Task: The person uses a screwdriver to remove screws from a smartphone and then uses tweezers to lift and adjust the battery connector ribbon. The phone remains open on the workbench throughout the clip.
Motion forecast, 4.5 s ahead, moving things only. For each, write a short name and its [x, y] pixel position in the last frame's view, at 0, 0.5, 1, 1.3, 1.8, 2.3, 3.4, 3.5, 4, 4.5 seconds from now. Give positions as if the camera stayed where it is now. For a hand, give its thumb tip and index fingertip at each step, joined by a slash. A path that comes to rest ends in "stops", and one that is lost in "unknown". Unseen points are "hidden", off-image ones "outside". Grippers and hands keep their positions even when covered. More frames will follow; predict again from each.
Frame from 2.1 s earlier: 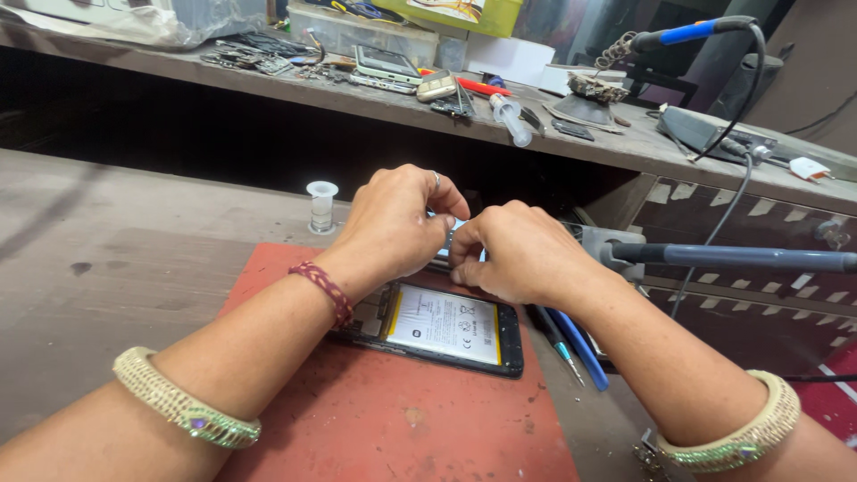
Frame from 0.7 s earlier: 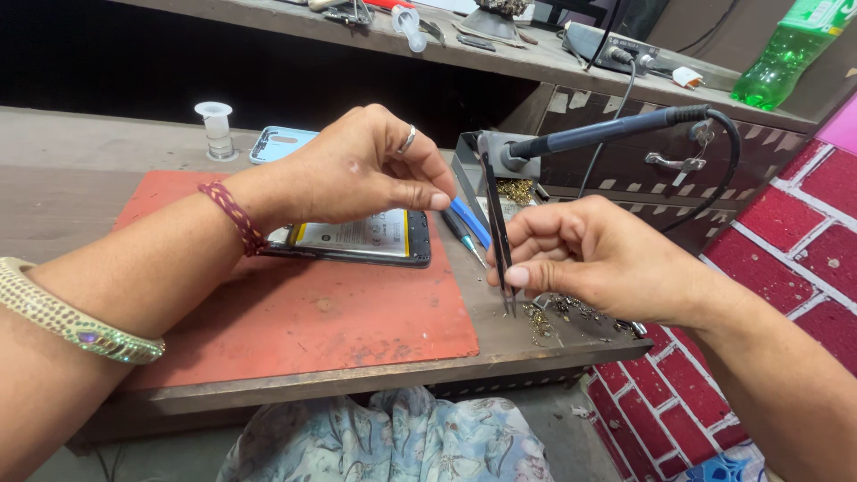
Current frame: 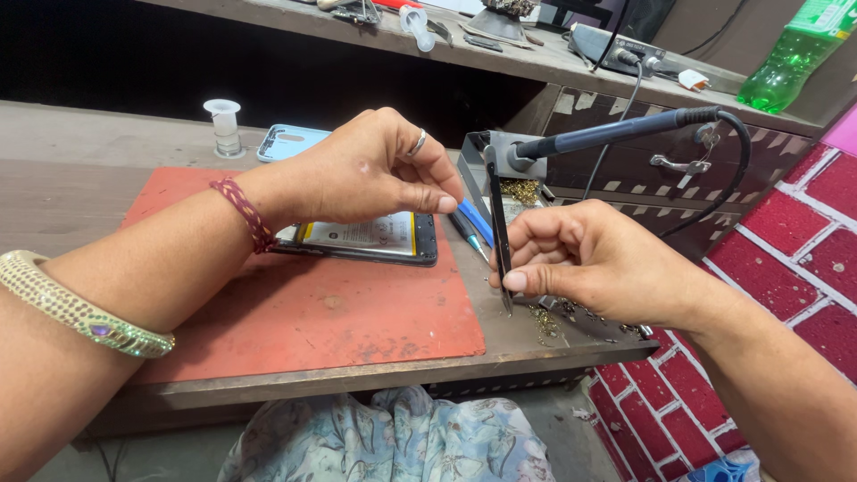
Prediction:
black tweezers: [499, 234] [503, 235] [508, 233] [510, 236] [512, 236] [511, 234] [501, 235] [500, 235] [477, 171] [403, 117]
left hand: [451, 211]/[457, 203] [451, 211]/[459, 205] [447, 236]/[460, 227] [446, 235]/[462, 224] [446, 233]/[455, 225] [449, 234]/[459, 225] [448, 236]/[457, 226] [449, 236]/[457, 227] [435, 220]/[444, 209] [356, 183]/[369, 176]
right hand: [509, 283]/[495, 276] [510, 283]/[497, 277] [516, 278]/[503, 269] [520, 290]/[505, 281] [521, 288]/[503, 278] [518, 290]/[503, 281] [510, 285]/[499, 279] [508, 285]/[500, 281] [479, 227]/[474, 220] [405, 178]/[405, 170]

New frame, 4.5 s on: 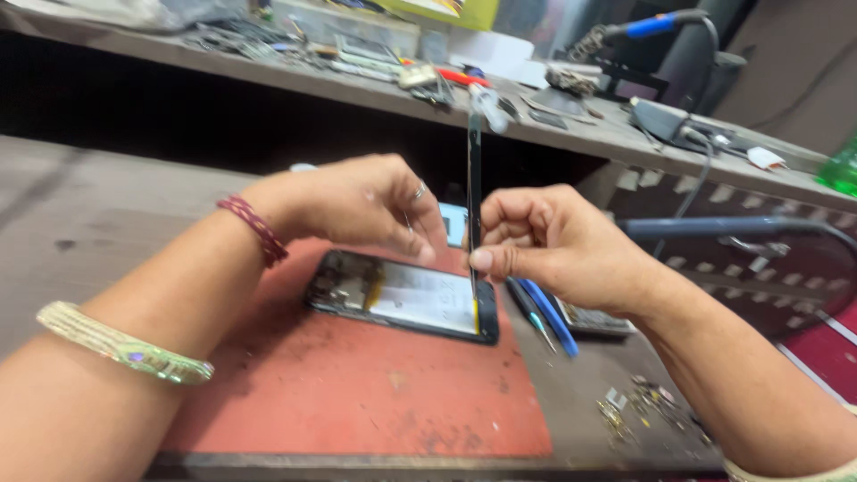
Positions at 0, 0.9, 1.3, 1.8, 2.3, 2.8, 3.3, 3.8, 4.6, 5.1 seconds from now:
black tweezers: [475, 201] [444, 194] [447, 208] [463, 195] [470, 182] [478, 182] [473, 193] [474, 200] [467, 210] [469, 211]
opened smartphone with exposed battery: [404, 296] [391, 301] [389, 301] [375, 299] [370, 291] [366, 292] [363, 297] stops
left hand: [420, 258]/[432, 250] [405, 320]/[421, 275] [404, 326]/[429, 275] [387, 326]/[411, 269] [414, 267]/[429, 256] [407, 268]/[422, 256] [398, 274]/[411, 261] [405, 275]/[416, 260] [419, 277]/[429, 263] [432, 279]/[435, 264]
right hand: [474, 261]/[472, 251] [442, 246]/[438, 243] [448, 255]/[443, 251] [461, 240]/[452, 236] [464, 231]/[453, 220] [472, 226]/[462, 218] [465, 239]/[462, 235] [467, 241]/[462, 236] [461, 252]/[453, 248] [461, 248]/[451, 246]

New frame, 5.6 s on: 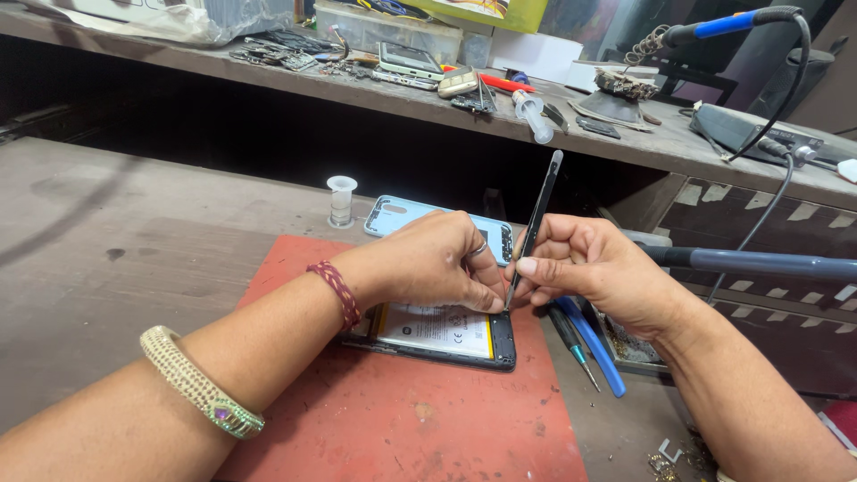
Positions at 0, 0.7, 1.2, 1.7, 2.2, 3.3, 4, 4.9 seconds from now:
black tweezers: [533, 228] [541, 224] [556, 208] [577, 197] [590, 185] [591, 179] [591, 195] [560, 240]
left hand: [494, 311]/[495, 293] [503, 308]/[497, 299] [507, 286]/[505, 284] [503, 254]/[501, 257] [491, 280]/[493, 275] [501, 307]/[480, 311] [488, 308]/[471, 302] [481, 302]/[492, 300]
right hand: [525, 264]/[514, 259] [528, 258]/[521, 254] [541, 236]/[533, 234] [553, 217]/[548, 206] [571, 199]/[559, 188] [572, 192]/[562, 184] [564, 218]/[560, 211] [536, 274]/[528, 262]

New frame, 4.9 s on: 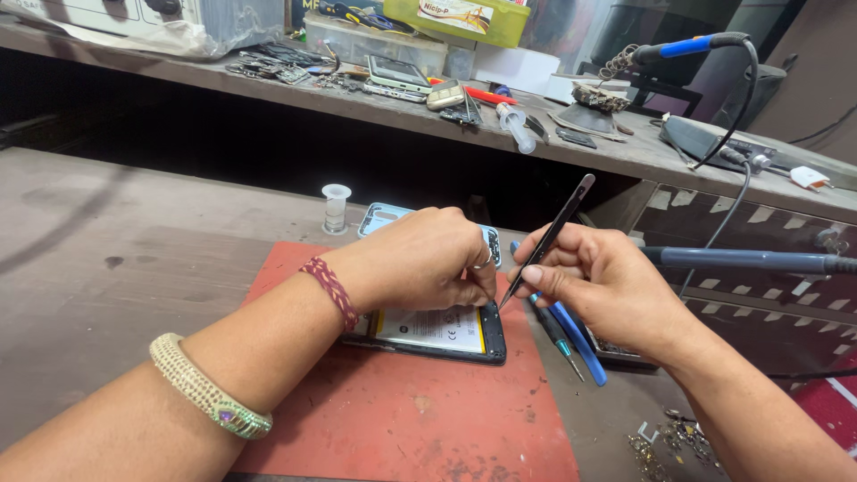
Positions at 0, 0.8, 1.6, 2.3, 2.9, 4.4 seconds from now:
black tweezers: [546, 240] [542, 241] [489, 237] [493, 280] stops
black and teal precision screwdriver: [556, 335] [556, 335] [556, 335] [556, 335] [562, 320] [521, 240]
left hand: [475, 298]/[484, 296] [472, 297]/[484, 297] [447, 254]/[465, 258] [479, 267]/[493, 261] [482, 276]/[496, 263] [482, 294]/[496, 279]
right hand: [525, 272]/[517, 261] [521, 278]/[511, 269] [502, 271]/[500, 251] [529, 301]/[550, 293] [541, 290]/[559, 284] [519, 254]/[519, 238]

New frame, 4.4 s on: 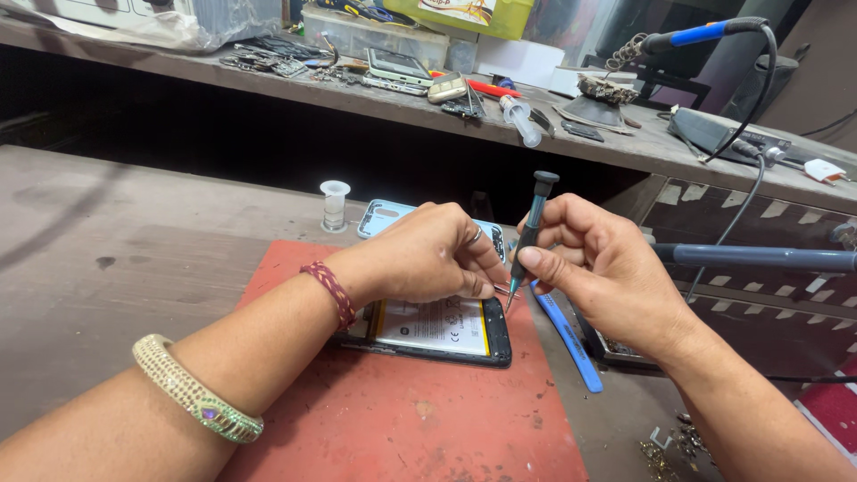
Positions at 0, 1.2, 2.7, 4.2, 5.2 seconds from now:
left hand: [486, 295]/[500, 280] [494, 297]/[502, 282] [537, 229]/[547, 212] [535, 243]/[547, 213] [530, 255]/[540, 239]
right hand: [524, 253]/[524, 237] [519, 260]/[516, 246] [521, 279]/[506, 263] [524, 271]/[510, 266] [527, 273]/[512, 269]

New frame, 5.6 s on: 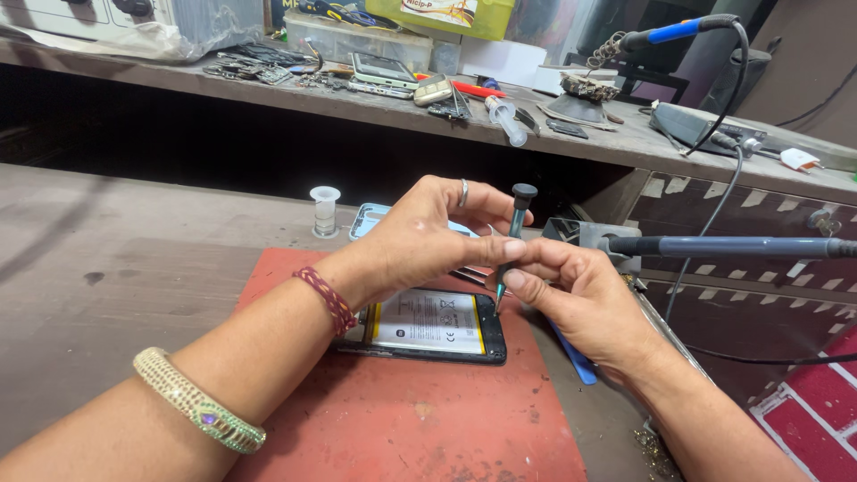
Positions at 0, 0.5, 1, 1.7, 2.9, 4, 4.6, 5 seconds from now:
left hand: [514, 249]/[517, 223] [512, 242]/[526, 205] [516, 237]/[517, 223] [518, 241]/[531, 227] [529, 254]/[533, 184] [529, 260]/[529, 175] [521, 244]/[537, 175] [530, 260]/[539, 179]
right hand: [509, 278]/[490, 262] [502, 275]/[493, 282] [512, 270]/[487, 256] [512, 262]/[491, 252] [510, 264]/[494, 254] [510, 274]/[504, 269] [509, 263]/[490, 240] [510, 273]/[508, 271]

